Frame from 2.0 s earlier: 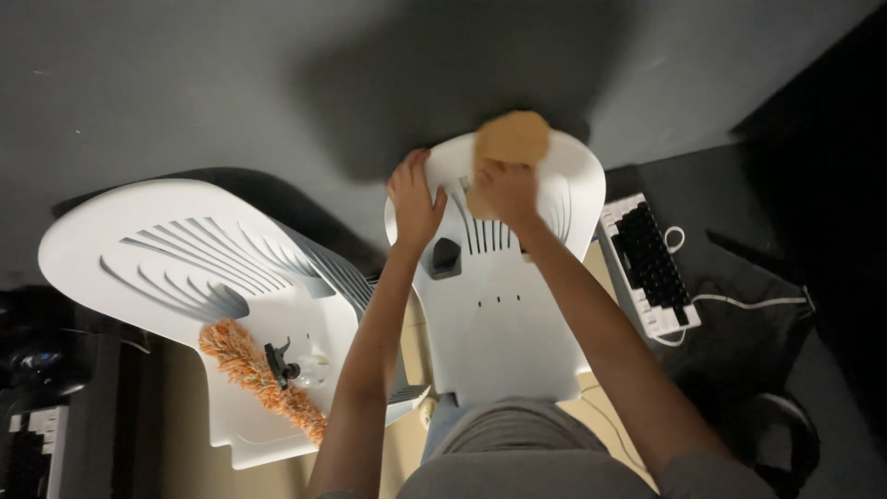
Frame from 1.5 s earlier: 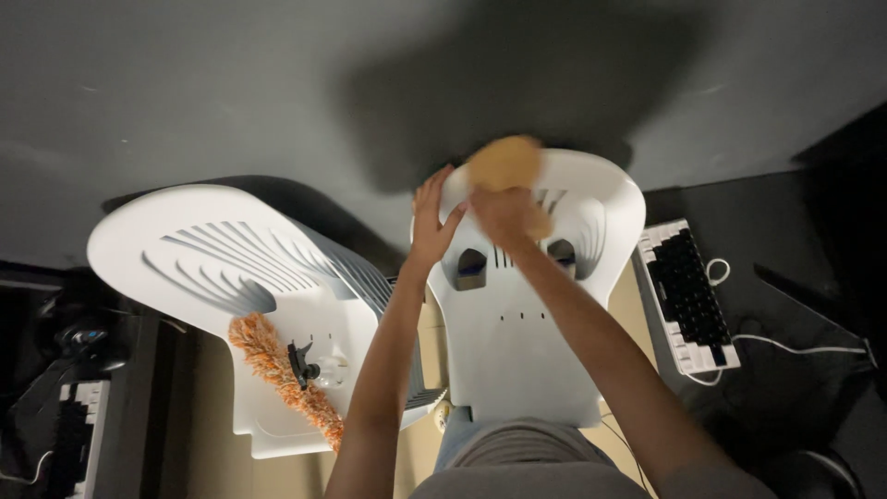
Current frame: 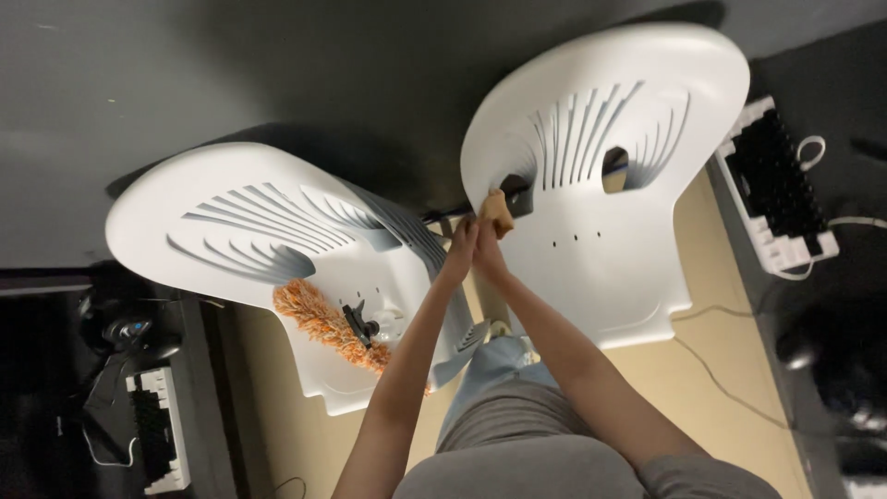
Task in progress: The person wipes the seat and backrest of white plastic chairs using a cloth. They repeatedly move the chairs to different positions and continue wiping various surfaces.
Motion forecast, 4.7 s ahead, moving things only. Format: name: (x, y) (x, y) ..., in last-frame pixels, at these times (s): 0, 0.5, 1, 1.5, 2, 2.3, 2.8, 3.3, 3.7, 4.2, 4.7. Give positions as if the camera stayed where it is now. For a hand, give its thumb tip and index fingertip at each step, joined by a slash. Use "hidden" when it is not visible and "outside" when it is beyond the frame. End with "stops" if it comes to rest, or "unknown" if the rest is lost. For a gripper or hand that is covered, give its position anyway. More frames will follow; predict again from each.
tan cleaning cloth: (496, 212) (503, 187) (518, 217) (516, 99) (578, 86) (583, 132) (592, 126) (582, 181) (579, 184) (597, 107) (693, 137)
left hand: (474, 222)/(474, 212) (462, 224)/(453, 209) (515, 262)/(505, 242) (539, 145)/(505, 104) (546, 138)/(523, 92) (547, 139)/(523, 99) (547, 145)/(532, 104) (568, 189)/(557, 145) (578, 187)/(566, 143) (626, 168)/(611, 112) (693, 190)/(681, 139)
right hand: (467, 234)/(474, 211) (453, 229)/(483, 194) (501, 257)/(513, 227) (517, 139)/(516, 110) (576, 105)/(598, 76) (555, 154)/(533, 152) (558, 151)/(539, 143) (548, 192)/(537, 191) (567, 200)/(555, 189) (631, 134)/(615, 115) (695, 162)/(697, 148)

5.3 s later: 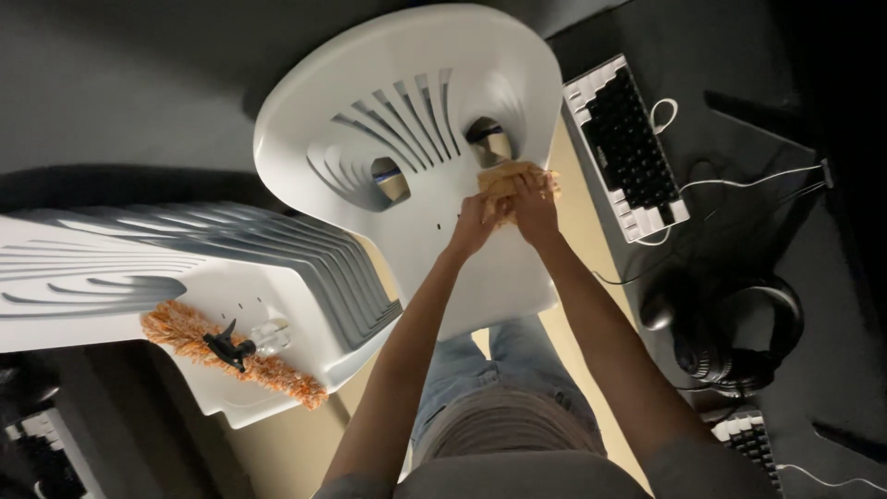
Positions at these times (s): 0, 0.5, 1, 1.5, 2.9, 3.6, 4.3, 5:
tan cleaning cloth: (513, 184) (504, 190) (517, 190) (442, 227) (520, 257) (532, 270) (357, 337) (308, 328)
left hand: (498, 215)/(493, 194) (471, 224)/(469, 196) (460, 261)/(458, 242) (424, 268)/(417, 251) (488, 329)/(483, 302) (498, 341)/(495, 314) (368, 364)/(321, 351) (345, 347)/(333, 333)
right hand: (515, 204)/(516, 187) (519, 211)/(523, 200) (496, 200)/(486, 171) (411, 247)/(403, 217) (504, 291)/(498, 264) (509, 296)/(515, 271) (343, 354)/(333, 345) (353, 338)/(345, 304)

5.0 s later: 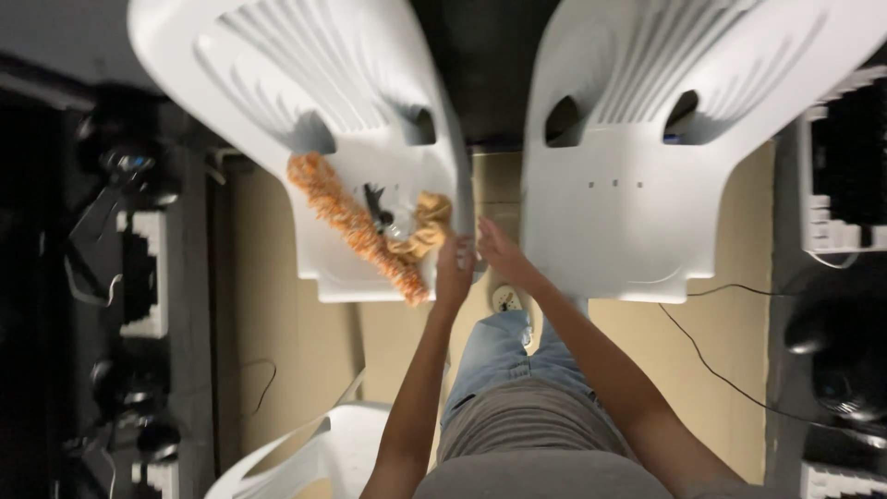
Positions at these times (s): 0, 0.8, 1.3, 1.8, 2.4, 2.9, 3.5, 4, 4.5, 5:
white plastic chair: (619, 150) (608, 167) (600, 166) (595, 168) (610, 160) (637, 153) (635, 296) (625, 381) (599, 484) outside
left hand: (470, 251)/(464, 234) (542, 232)/(514, 214) (541, 224)/(524, 223) (537, 224)/(502, 227) (542, 222)/(512, 225) (536, 232)/(515, 232) (506, 339)/(490, 320) (496, 405)/(478, 384) outside/(465, 481) outside
right hand: (479, 248)/(481, 215) (659, 232)/(692, 222) (652, 227)/(677, 228) (642, 225)/(670, 225) (664, 223)/(687, 226) (709, 236)/(725, 238) (697, 386)/(718, 380) (692, 463)/(714, 451) outside outside

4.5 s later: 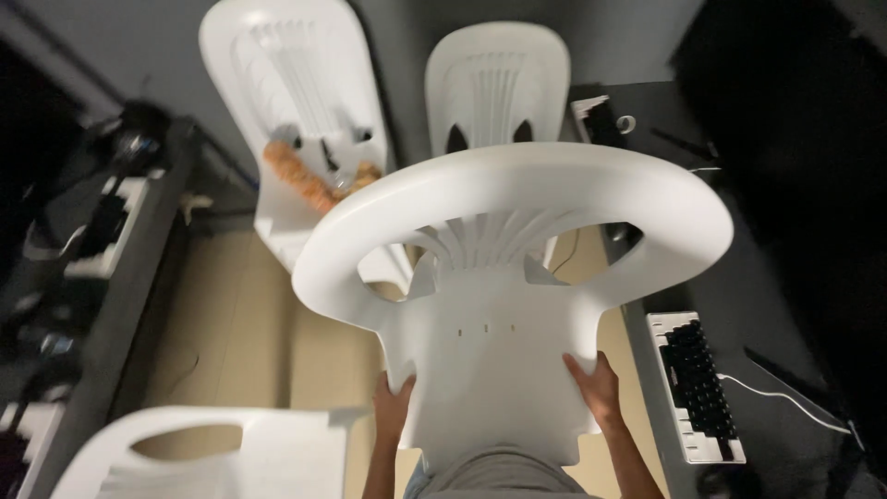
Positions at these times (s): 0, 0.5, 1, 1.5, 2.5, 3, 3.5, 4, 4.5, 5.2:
white plastic chair: (485, 291) (394, 363) (238, 441) outside outside (212, 489) stops
left hand: (413, 376)/(385, 371) (360, 472)/(345, 472) outside outside outside outside outside (305, 458)/(303, 453) (367, 363)/(370, 361) (370, 211)/(362, 189)
right hand: (564, 357)/(590, 348) (498, 380)/(514, 369) (370, 398)/(388, 384) (257, 444)/(274, 424) (251, 439)/(269, 418) (300, 420)/(311, 402) (312, 430)/(310, 414) (321, 412)/(323, 398) (405, 333)/(403, 321) (378, 210)/(380, 203)

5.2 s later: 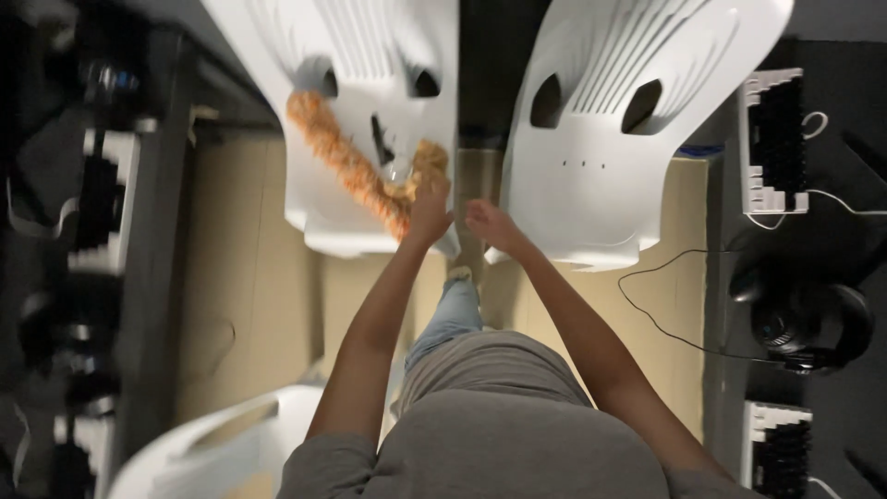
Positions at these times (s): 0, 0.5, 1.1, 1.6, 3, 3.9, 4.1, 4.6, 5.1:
tan cleaning cloth: (428, 166) (467, 152) (647, 75) outside (562, 27) (574, 144) (604, 139) (580, 188) (568, 181)
left hand: (454, 211)/(445, 181) (504, 147)/(509, 144) (694, 57)/(714, 48) outside (524, 29)/(526, 20) (540, 166)/(543, 147) (539, 159)/(542, 144) (546, 177)/(551, 167) (562, 189)/(567, 173)
right hand: (468, 220)/(469, 204) (491, 186)/(501, 166) (637, 115)/(628, 99) outside (520, 51)/(527, 39) (544, 156)/(564, 144) (569, 142)/(588, 139) (557, 191)/(569, 184) (545, 195)/(561, 189)

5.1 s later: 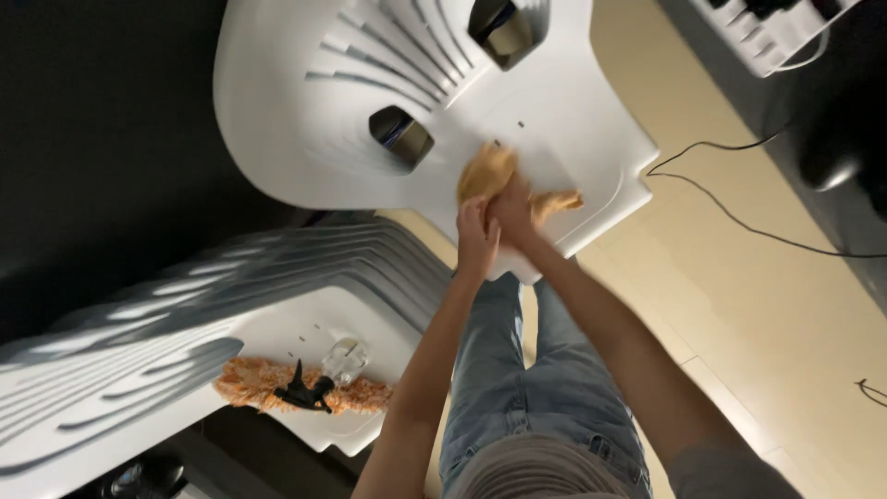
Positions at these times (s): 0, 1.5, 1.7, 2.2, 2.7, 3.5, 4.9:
tan cleaning cloth: (496, 177) outside outside (427, 56) (473, 95) (440, 226) (360, 362)
left hand: (497, 222)/(486, 199) outside (411, 9)/outside (449, 113)/(384, 111) (489, 144)/(438, 123) (466, 241)/(418, 226) (365, 324)/(342, 319)
right hand: (489, 205)/(498, 178) (480, 21)/outside (386, 41)/outside (402, 81)/(363, 61) (479, 119)/(459, 117) (449, 234)/(442, 231) (468, 254)/(460, 252)

